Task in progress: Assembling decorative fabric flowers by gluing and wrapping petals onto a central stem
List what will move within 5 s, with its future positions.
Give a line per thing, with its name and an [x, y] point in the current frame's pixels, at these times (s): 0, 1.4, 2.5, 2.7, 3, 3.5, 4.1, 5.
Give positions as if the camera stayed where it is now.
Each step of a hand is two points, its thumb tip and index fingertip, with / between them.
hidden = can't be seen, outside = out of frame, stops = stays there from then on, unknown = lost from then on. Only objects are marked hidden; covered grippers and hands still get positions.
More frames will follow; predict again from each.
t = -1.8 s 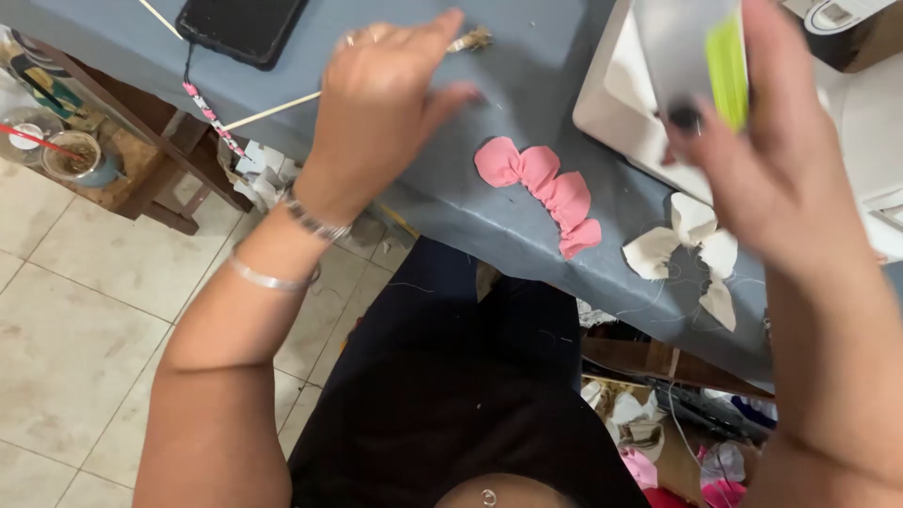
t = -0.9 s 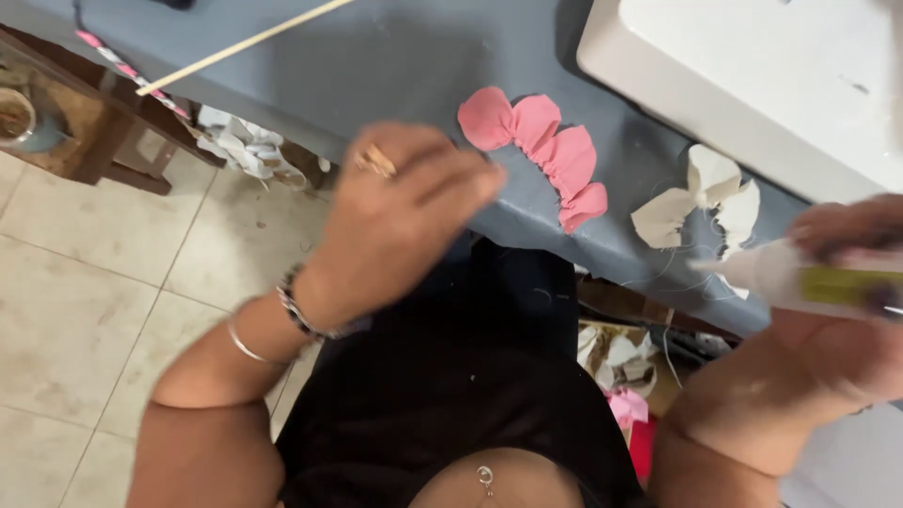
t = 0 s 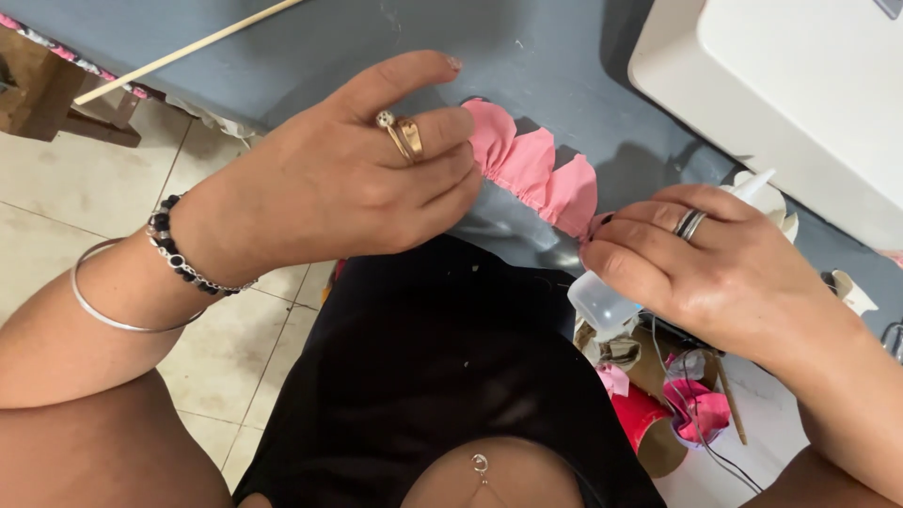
clear glue bottle with green label: [621, 289] [628, 128] outside outside outside [740, 193] [717, 151] [735, 146]
pink fabric petal strip: [543, 172] [493, 173] [521, 206] [522, 201] [520, 204] [513, 193] [507, 190] [519, 186]
left hand: [467, 156]/[451, 169] [449, 218]/[444, 165] [440, 228]/[443, 186] [442, 227]/[439, 191] [442, 230]/[439, 194] [439, 219]/[438, 182] stops
right hand: [629, 225]/[601, 244] [756, 170]/[626, 63] outside outside outside outside/[762, 95] outside/[741, 64] outside/[755, 69]

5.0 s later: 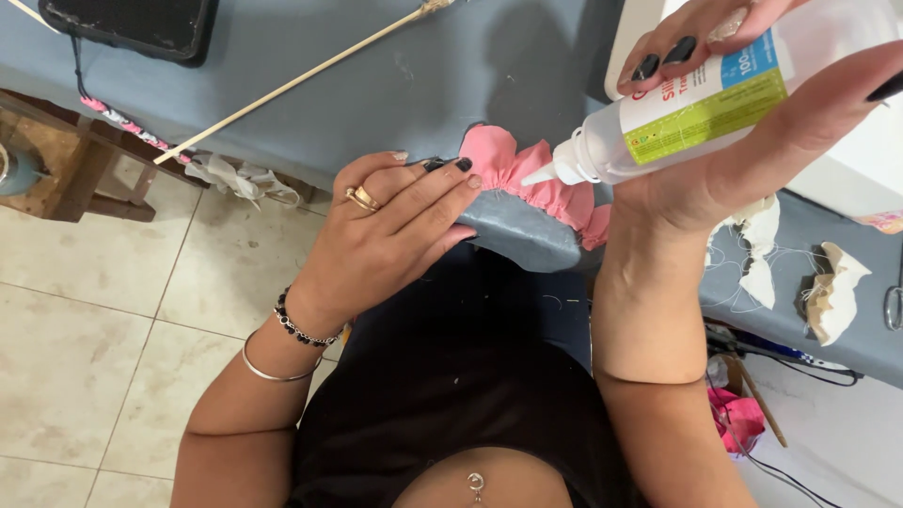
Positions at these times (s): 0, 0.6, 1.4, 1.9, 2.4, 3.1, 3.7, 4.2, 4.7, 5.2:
clear glue bottle with green label: [722, 99] [722, 101] [722, 99] [719, 97] [717, 97] [715, 97] [715, 98] [715, 97] [696, 112] [595, 132]
pink fabric petal strip: [543, 181] [542, 182] [542, 183] [543, 183] [543, 183] [543, 183] [543, 184] [543, 184] [539, 179] [520, 181]
right hand: [890, 79]/[724, 49] [884, 87]/[725, 50] [875, 87]/[719, 53] [879, 90]/[715, 53] [875, 94]/[712, 57] [873, 100]/[704, 54] [872, 106]/[705, 52] [873, 101]/[705, 53] [855, 127]/[692, 67] [592, 171]/[614, 61]

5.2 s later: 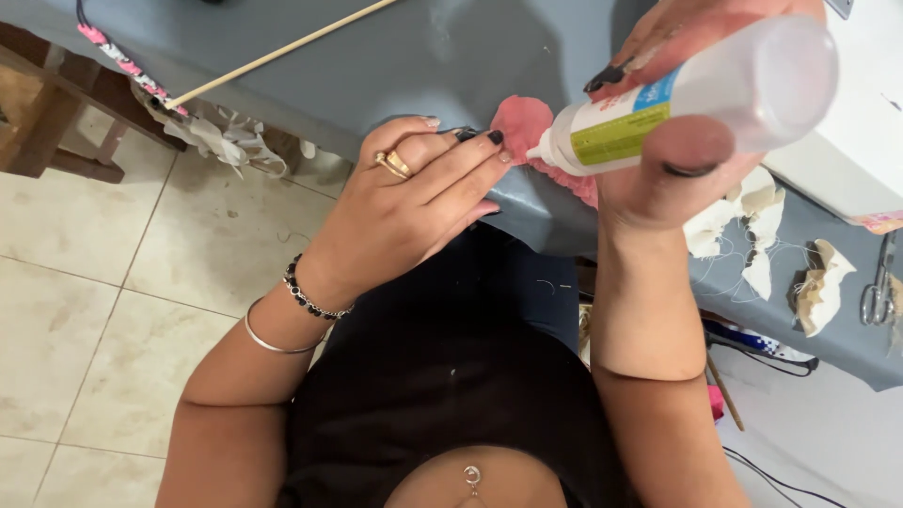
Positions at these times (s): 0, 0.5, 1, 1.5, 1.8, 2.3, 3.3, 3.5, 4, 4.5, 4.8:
clear glue bottle with green label: [684, 104] [652, 96] [637, 96] [640, 102] [667, 107] [690, 118] [786, 170] [751, 159] [753, 158] [771, 166] [771, 173]
pink fabric petal strip: [555, 158] [547, 163] [545, 164] [545, 165] [553, 166] [557, 162] [579, 162] [581, 161] stops
left hand: [497, 190]/[508, 155] [496, 192]/[505, 159] [495, 190]/[503, 159] [497, 189]/[507, 156] [497, 188]/[507, 156] [497, 189]/[507, 158] [504, 188]/[513, 160] [509, 191]/[515, 160] [591, 268]/[579, 208] [606, 273]/[583, 212] [596, 276]/[598, 221]
right hand: [692, 143]/[703, 31] [621, 143]/[674, 14] [587, 140]/[628, 32] [586, 155]/[627, 43] [624, 160]/[634, 69] [644, 157]/[671, 62] [762, 235]/[801, 99] [731, 207]/[728, 103] [734, 199]/[709, 115] [749, 220]/[705, 148] [739, 242]/[705, 166]

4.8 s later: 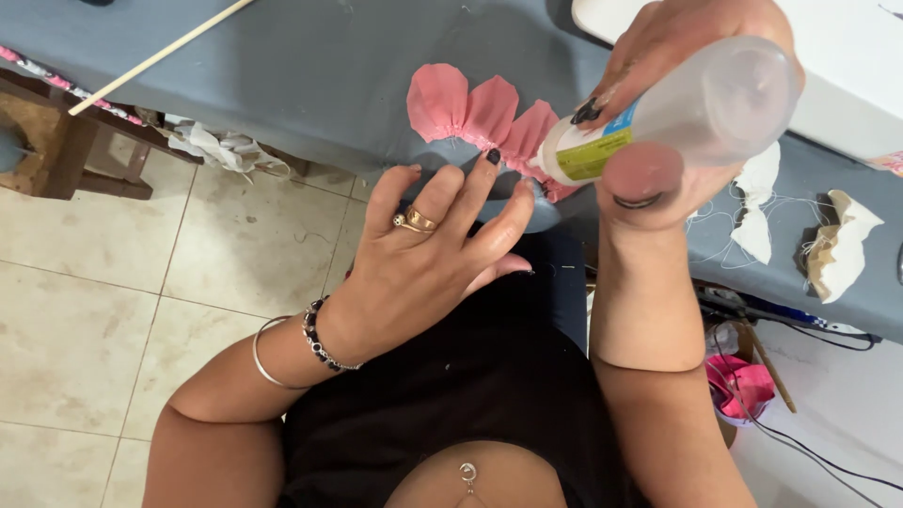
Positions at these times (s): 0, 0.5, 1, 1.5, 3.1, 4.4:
clear glue bottle with green label: [666, 116] [695, 138] [692, 137] [730, 152] [829, 286] outside
left hand: [538, 253]/[518, 192] [539, 247]/[504, 187] [572, 269]/[559, 202] [563, 264]/[558, 206] [539, 280]/[544, 223] [191, 275]/[164, 250]
right hand: [621, 198]/[612, 118] [667, 224]/[640, 118] [688, 213]/[628, 122] [898, 166]/[665, 142] [875, 274]/outside outside

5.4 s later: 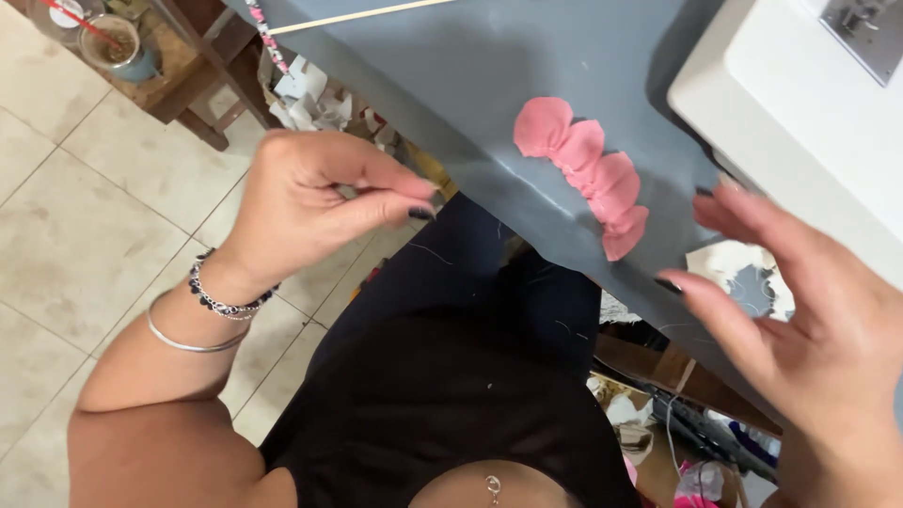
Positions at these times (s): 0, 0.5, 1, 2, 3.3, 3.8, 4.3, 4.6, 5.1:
pink fabric petal strip: [593, 167] [593, 167] [593, 167] [571, 170] [563, 165] [568, 165] [564, 180] [560, 171] [558, 179]
wooden stick with frayed twine tip: [402, 7] [442, 1] [464, 70] [507, 207] [511, 209] [508, 209] [524, 191] [503, 200] [501, 201]
left hand: [427, 207]/[424, 194] outside/[467, 20] [528, 31]/[527, 25] [525, 196]/[528, 182] [504, 185]/[512, 156] [522, 180]/[531, 182] [519, 182]/[526, 182] [511, 179]/[519, 172] [510, 180]/[514, 170]
right hand: [666, 286]/[737, 188] [684, 203]/[697, 225] [641, 150]/[612, 121] [551, 131]/[543, 99] [545, 165]/[562, 131] [541, 175]/[552, 123] [557, 169]/[544, 92] [560, 180]/[545, 151] [578, 133]/[548, 153]

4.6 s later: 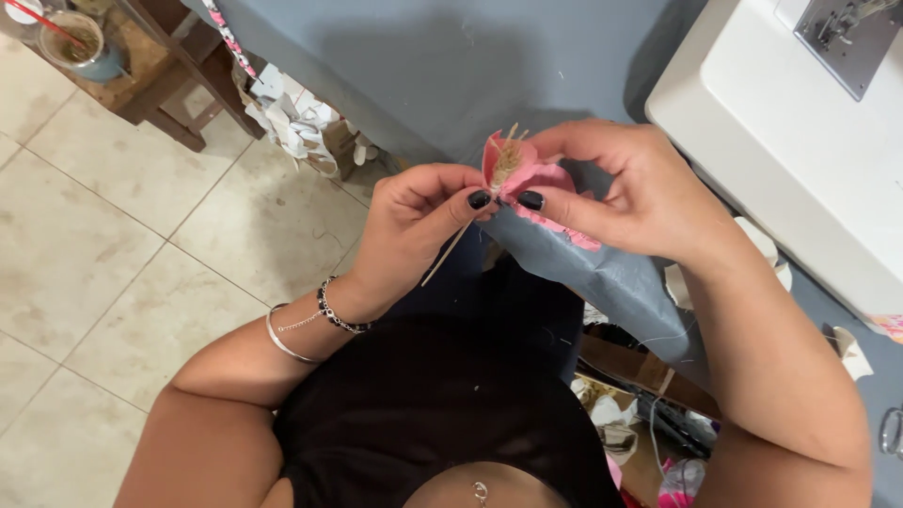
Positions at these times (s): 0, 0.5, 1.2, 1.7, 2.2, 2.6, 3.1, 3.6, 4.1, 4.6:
wooden stick with frayed twine tip: [473, 219] [470, 219] [474, 217] [476, 217] [479, 233] [485, 233] [480, 228] [478, 227] [473, 234] [509, 201]
left hand: [482, 196]/[491, 188] [482, 196]/[486, 185] [484, 199]/[488, 185] [480, 203]/[480, 189] [491, 214]/[489, 198] [498, 214]/[501, 194] [488, 207]/[489, 192] [490, 209]/[487, 192] [488, 209]/[482, 197] [492, 217]/[493, 191]
right hand: [531, 199]/[516, 168] [549, 151]/[519, 169] [528, 181]/[512, 193] [535, 202]/[503, 199] [516, 199]/[513, 204] [520, 202]/[505, 188] [530, 187]/[526, 195] [527, 179]/[514, 192] [515, 219]/[501, 179] [530, 216]/[503, 200]

